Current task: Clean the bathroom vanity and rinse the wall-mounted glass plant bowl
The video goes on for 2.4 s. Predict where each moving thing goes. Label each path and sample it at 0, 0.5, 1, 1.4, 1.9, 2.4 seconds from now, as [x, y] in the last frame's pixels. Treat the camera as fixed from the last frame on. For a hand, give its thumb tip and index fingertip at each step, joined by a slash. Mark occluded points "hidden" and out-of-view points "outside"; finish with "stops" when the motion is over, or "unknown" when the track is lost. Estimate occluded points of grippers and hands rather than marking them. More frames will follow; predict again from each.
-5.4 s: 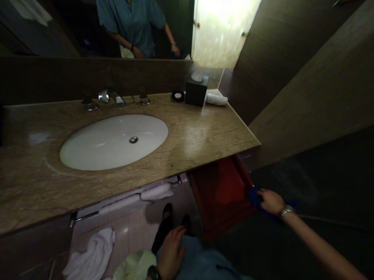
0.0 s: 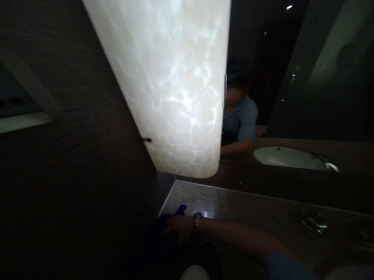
blue cleaning cloth: [165, 231] [272, 233] outside outside stops
black amenity box: hidden hidden [203, 271] [210, 266] stops
chrome tap handle: [314, 222] [314, 222] [314, 222] [315, 226] [324, 232] outside
right hand: [179, 239]/[165, 231] [284, 277]/[281, 249] outside [305, 221]/[308, 211] [314, 230]/[301, 224] unknown

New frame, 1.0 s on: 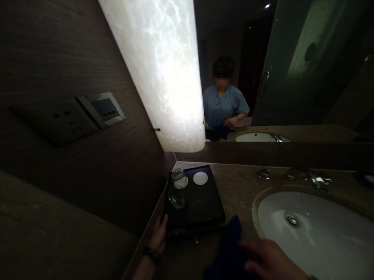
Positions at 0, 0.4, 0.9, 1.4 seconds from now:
blue cleaning cloth: [228, 250] [232, 232] stops
clear drinking glass: [177, 198] [170, 199] [178, 190] [341, 234]
chrome tap handle: [264, 174] [262, 176] [261, 175] [279, 170]
left hand: [164, 214]/[165, 214] [175, 207]/[162, 195] [184, 197]/[174, 189] [314, 247]/[289, 221]
right hand: [246, 258]/[236, 241] [254, 173]/[258, 168] [257, 175]/[252, 175] [331, 256]/[319, 243]

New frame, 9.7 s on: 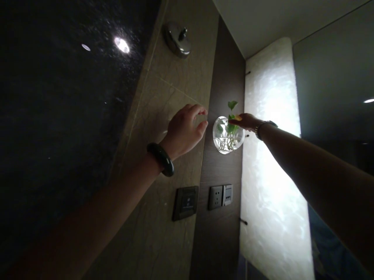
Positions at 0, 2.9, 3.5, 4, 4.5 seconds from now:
round glass plant bowl: [228, 135] [345, 256] hidden hidden hidden
green leafy plant cutting: [231, 126] outside hidden hidden hidden
left hand: [204, 123]/[206, 117] outside unknown
right hand: [228, 122]/[235, 124] outside/[355, 217] unknown

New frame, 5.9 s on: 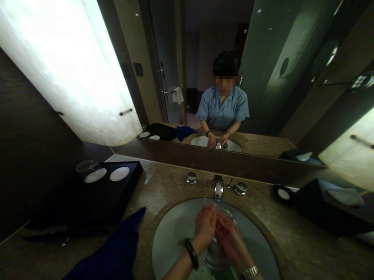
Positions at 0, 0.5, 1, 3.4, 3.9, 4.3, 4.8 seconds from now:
clear drinking glass: hidden hidden hidden [209, 235] [213, 226] [208, 223] [202, 220]
round glass plant bowl: [219, 237] [217, 254] [215, 249] [167, 200] stops
left hand: [216, 214]/[219, 211] [196, 222]/[206, 235] [198, 220]/[200, 227] [149, 191]/[147, 189] [214, 215]/[214, 219] unknown
right hand: [219, 221]/[216, 215] [214, 257]/[204, 255] [214, 278]/[206, 268] [216, 231]/[212, 235] [210, 243]/[208, 240] [232, 233]/[225, 225] [243, 240]/[238, 238]

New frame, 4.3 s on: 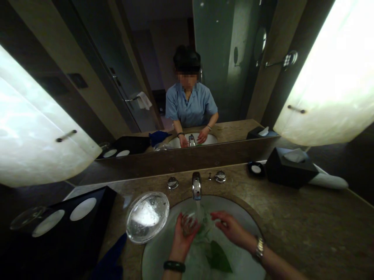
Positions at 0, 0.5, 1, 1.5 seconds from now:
clear drinking glass: [195, 224] [188, 224] [133, 181] [134, 189]
round glass plant bowl: [148, 217] [148, 217] [142, 219] [200, 218]
right hand: [216, 224]/[210, 218] [226, 226]/[223, 225] [151, 221]/[156, 209] [209, 233]/[204, 232]

